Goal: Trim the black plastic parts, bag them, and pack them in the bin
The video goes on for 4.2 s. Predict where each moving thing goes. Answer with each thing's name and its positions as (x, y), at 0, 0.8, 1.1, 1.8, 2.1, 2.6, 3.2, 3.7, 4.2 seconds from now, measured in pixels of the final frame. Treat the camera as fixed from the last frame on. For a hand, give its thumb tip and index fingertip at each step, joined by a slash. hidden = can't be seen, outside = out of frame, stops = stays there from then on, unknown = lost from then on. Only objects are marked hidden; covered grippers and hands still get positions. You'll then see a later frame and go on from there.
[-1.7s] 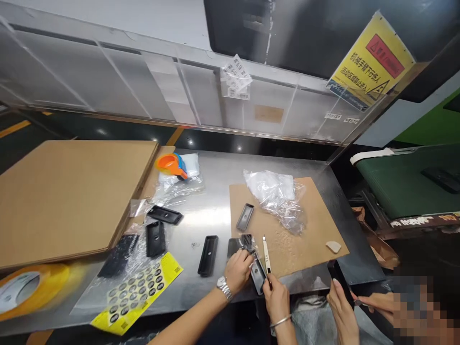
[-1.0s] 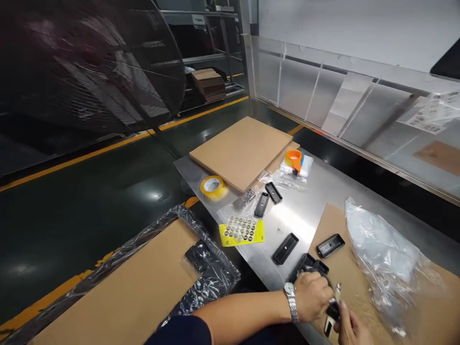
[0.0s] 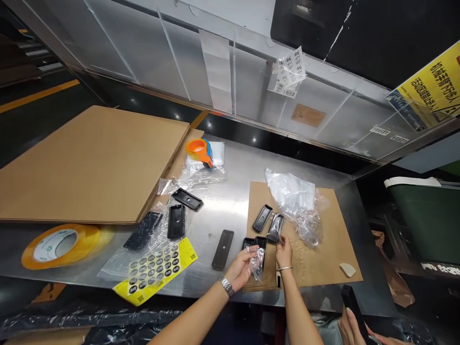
black plastic shell: (260, 247) (260, 247) (260, 247) (260, 247) (260, 247) (268, 258) (257, 275) (264, 271) (268, 260)
clear plastic bag: (256, 263) (262, 262) (260, 260) (261, 258) (258, 250) (248, 239) (250, 244) (250, 243) (261, 250)
left hand: (257, 253)/(258, 248) (257, 245)/(260, 245) (256, 246)/(259, 245) (258, 256)/(258, 257) (250, 251)/(256, 246) (244, 245)/(247, 239) (250, 249)/(252, 250) (252, 252)/(255, 251) (268, 274)/(270, 274)
right hand: (279, 240)/(281, 236) (282, 258)/(273, 257) (282, 263)/(271, 265) (269, 260)/(268, 265) (267, 260)/(264, 257) (275, 271)/(272, 271) (273, 280)/(270, 283) (275, 275)/(273, 282) (275, 269)/(276, 262)

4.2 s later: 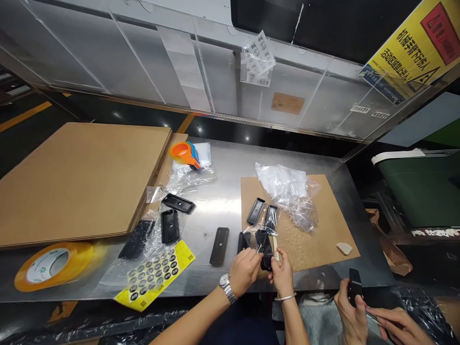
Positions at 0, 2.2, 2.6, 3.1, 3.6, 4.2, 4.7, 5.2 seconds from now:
black plastic shell: (243, 243) (243, 243) (243, 243) (243, 243) (243, 243) (243, 243) (243, 243) (250, 261)
clear plastic bag: (257, 241) (264, 251) stops
clear plastic bag: hidden (298, 197) (297, 209) (292, 236) (293, 242) (281, 242) (244, 228) (240, 233)
right hand: (270, 255)/(272, 249) (302, 188)/(301, 189) (283, 219)/(278, 217) (306, 236)/(299, 239) (304, 246)/(301, 252) (289, 249)/(288, 252) (255, 255)/(253, 260) (255, 268)/(251, 268)

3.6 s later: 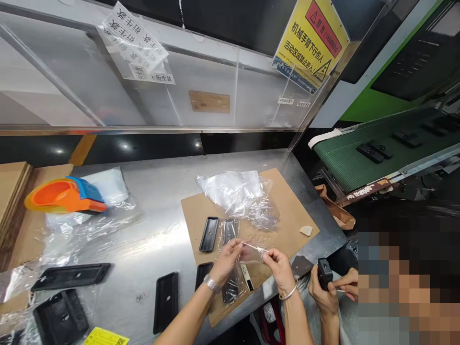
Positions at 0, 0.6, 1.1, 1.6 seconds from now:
black plastic shell: (203, 276) (203, 276) (203, 276) (218, 290)
clear plastic bag: (252, 255) (239, 262) (190, 265) (190, 272)
left hand: (244, 244)/(244, 243) (237, 266)/(234, 256) (182, 270)/(186, 260) (184, 275)/(189, 270)
right hand: (264, 254)/(263, 260) (249, 265)/(249, 269) (214, 289)/(215, 294) (220, 303)/(216, 304)

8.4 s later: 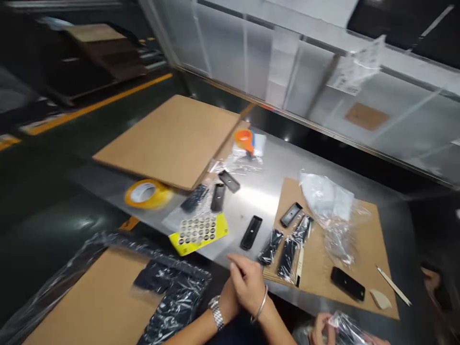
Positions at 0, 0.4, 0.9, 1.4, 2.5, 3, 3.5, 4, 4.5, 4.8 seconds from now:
black plastic shell: (270, 247) (278, 245) (282, 245) stops
black plastic shell: (290, 215) (290, 215) (290, 215) (290, 215) (290, 215) (290, 215) (290, 215) (290, 215) (296, 220) (288, 252)
clear plastic bag: (270, 247) (278, 245) (282, 245) stops
clear plastic bag: hidden hidden (341, 213) (336, 219) (323, 224) (318, 244) (315, 252) (280, 234) (277, 216) (289, 222)
left hand: (251, 274)/(258, 274) (275, 241)/(277, 237) (285, 231)/(284, 231) (295, 226)/(294, 226) (320, 219)/(317, 220) (322, 237)/(317, 238) (318, 253)/(309, 258) (272, 229)/(276, 228) (275, 217)/(274, 220) (284, 223)/(284, 224)
right hand: (234, 267)/(226, 256) (328, 242)/(324, 240) (340, 211)/(342, 211) (339, 212)/(340, 212) (308, 236)/(303, 234) (327, 246)/(321, 252) (319, 258)/(320, 266) (288, 237)/(287, 238) (301, 224)/(296, 227) (301, 256)/(294, 262)

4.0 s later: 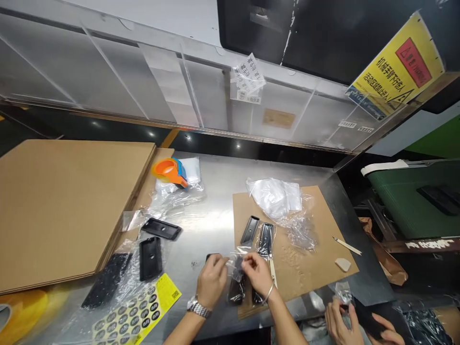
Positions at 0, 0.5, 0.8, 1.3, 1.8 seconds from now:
black plastic shell: (250, 231) (255, 232) (253, 273) (258, 275) (250, 292)
clear plastic bag: (236, 263) (230, 242) (244, 242) (252, 252) (253, 289)
left hand: (224, 263)/(230, 258) (227, 245)/(228, 249) (238, 247)/(240, 247) (255, 273)/(258, 269) (243, 291)/(246, 281)
right hand: (245, 261)/(245, 262) (257, 237)/(255, 240) (262, 274)/(260, 281) (270, 281)/(265, 277) (264, 288)/(258, 299)

